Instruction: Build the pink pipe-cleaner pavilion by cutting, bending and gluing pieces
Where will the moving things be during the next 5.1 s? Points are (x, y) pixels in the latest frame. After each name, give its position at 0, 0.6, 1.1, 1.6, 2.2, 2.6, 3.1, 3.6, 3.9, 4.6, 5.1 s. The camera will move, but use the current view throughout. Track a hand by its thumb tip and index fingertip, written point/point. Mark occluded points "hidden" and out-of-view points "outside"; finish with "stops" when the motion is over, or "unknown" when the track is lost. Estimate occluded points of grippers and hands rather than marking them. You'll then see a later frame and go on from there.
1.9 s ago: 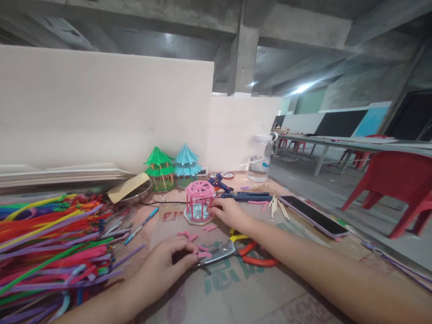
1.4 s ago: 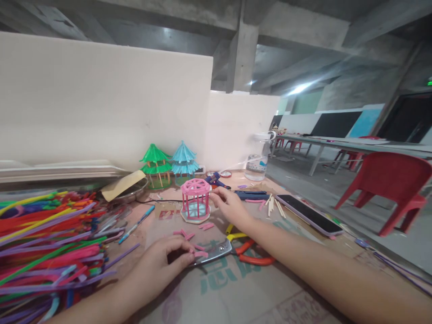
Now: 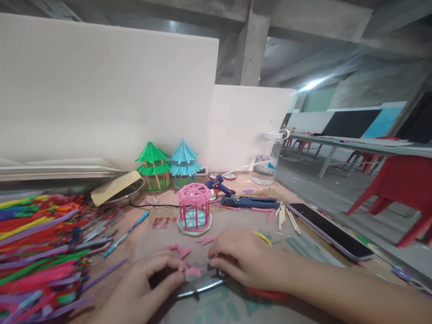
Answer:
pink pipe-cleaner pavilion: (194, 208) (194, 208) (194, 208) (192, 213) (188, 221) (187, 221) (186, 223) (191, 212) (193, 211) (194, 210) (188, 218)
short pink pipe-cleaner piece: (192, 272) (183, 263) (190, 266) (189, 268) (191, 267) (190, 269) stops
right hand: (209, 262)/(206, 263) (184, 263)/(185, 271) (204, 217)/(204, 220) (204, 223)/(197, 229) (205, 227)/(199, 234) (205, 225)/(201, 235) (202, 229)/(198, 235) (199, 227)/(196, 229) (201, 225)/(197, 227) (206, 217)/(203, 223) (206, 219)/(197, 221)

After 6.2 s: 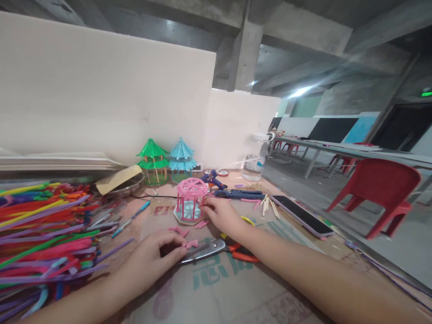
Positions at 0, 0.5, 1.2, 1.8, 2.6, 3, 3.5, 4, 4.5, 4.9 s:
short pink pipe-cleaner piece: (192, 244) (192, 244) (192, 246) (186, 242) (185, 232) (185, 231) (186, 233) (186, 238) stops
left hand: (191, 246)/(190, 256) (190, 246)/(190, 255) (190, 247)/(191, 255) (188, 240)/(183, 260) (189, 238)/(187, 243) (189, 237)/(184, 246) (190, 240)/(187, 246) (191, 248)/(192, 249) stops
right hand: (202, 208)/(199, 213) (201, 204)/(202, 205) (193, 241)/(186, 243) (189, 234)/(189, 241) (186, 241)/(180, 219) (183, 249)/(174, 223) (182, 253)/(175, 224) (193, 232)/(180, 231) (191, 233)/(183, 234) (192, 232)/(186, 237)

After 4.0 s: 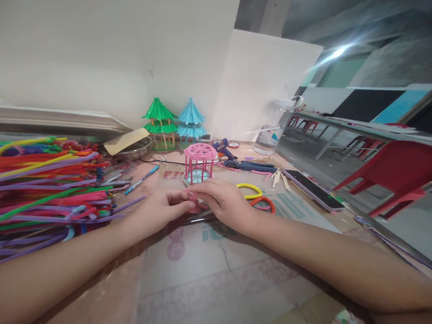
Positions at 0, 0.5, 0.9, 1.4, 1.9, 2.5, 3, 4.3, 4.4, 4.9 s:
scissors with yellow and orange handles: (249, 200) (249, 200) (249, 200) (249, 200) (249, 200) (249, 200) (249, 200) (229, 208) (230, 209) (250, 197)
right hand: (200, 194)/(187, 192) (198, 194)/(190, 195) (199, 194)/(193, 197) (195, 191)/(197, 194) (190, 211)/(185, 181) (191, 209)/(184, 184) (189, 210)/(181, 181) (245, 211)/(222, 205) (249, 209)/(224, 205) (248, 211)/(238, 200)

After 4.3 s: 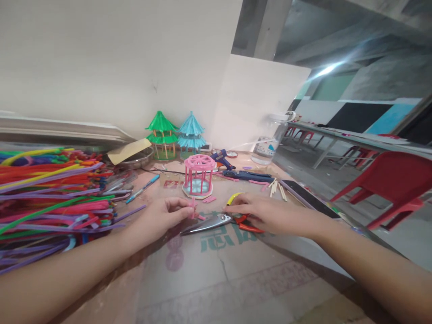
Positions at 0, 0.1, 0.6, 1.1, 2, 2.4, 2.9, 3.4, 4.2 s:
scissors with yellow and orange handles: (228, 219) (230, 219) (248, 208) (238, 213) (240, 214) (239, 213) (239, 214) (238, 213) (245, 211)
right hand: (245, 221)/(221, 215) (248, 219)/(223, 215) (247, 222)/(237, 210) (236, 234)/(231, 216) (237, 233)/(240, 224) (237, 234)/(241, 224) (237, 234)/(242, 226) (238, 231)/(240, 227) (247, 224)/(243, 219)

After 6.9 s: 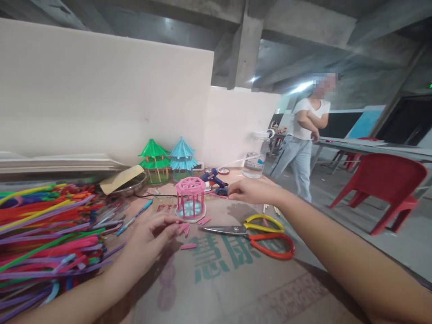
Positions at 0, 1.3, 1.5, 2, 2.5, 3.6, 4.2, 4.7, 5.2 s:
pink pipe-cleaner pavilion: (191, 198) (186, 201) (184, 202) stops
blue hot glue gun: (212, 177) (226, 159) (226, 162) (218, 184) (216, 182) (215, 186) stops
left hand: (183, 223)/(183, 231) (178, 192)/(177, 193) (176, 193)/(177, 191) (174, 197)/(173, 195) stops
right hand: (230, 199)/(230, 202) (218, 165)/(217, 169) (217, 172)/(216, 172) (214, 193)/(218, 204) (207, 192)/(225, 205) (208, 198)/(224, 207) (206, 194)/(216, 203) (207, 194)/(216, 203) (206, 197)/(212, 201)

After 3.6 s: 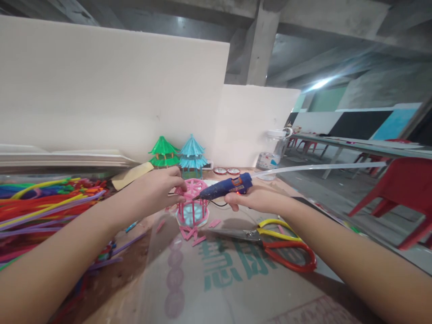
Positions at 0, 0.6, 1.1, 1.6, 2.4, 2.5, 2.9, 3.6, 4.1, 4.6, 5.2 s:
blue hot glue gun: (228, 186) (228, 184) (228, 184) (227, 186) (226, 184) (226, 183) (226, 191) (230, 184) (223, 163) (216, 173) (217, 172)
left hand: (183, 194)/(182, 194) (183, 195)/(182, 194) (183, 195)/(182, 194) (182, 195)/(182, 193) (182, 194)/(182, 193) (182, 195)/(181, 194) (184, 194)/(182, 194) (185, 193)/(183, 194) (169, 169)/(177, 174) (176, 169)/(177, 176) (190, 186)/(193, 192)
right hand: (220, 198)/(236, 209) (218, 194)/(228, 204) (218, 194)/(227, 204) (217, 197)/(223, 202) (217, 193)/(225, 201) (218, 193)/(225, 201) (219, 202)/(232, 207) (223, 194)/(236, 207) (222, 170)/(221, 171) (216, 180)/(218, 177) (209, 182)/(212, 195)

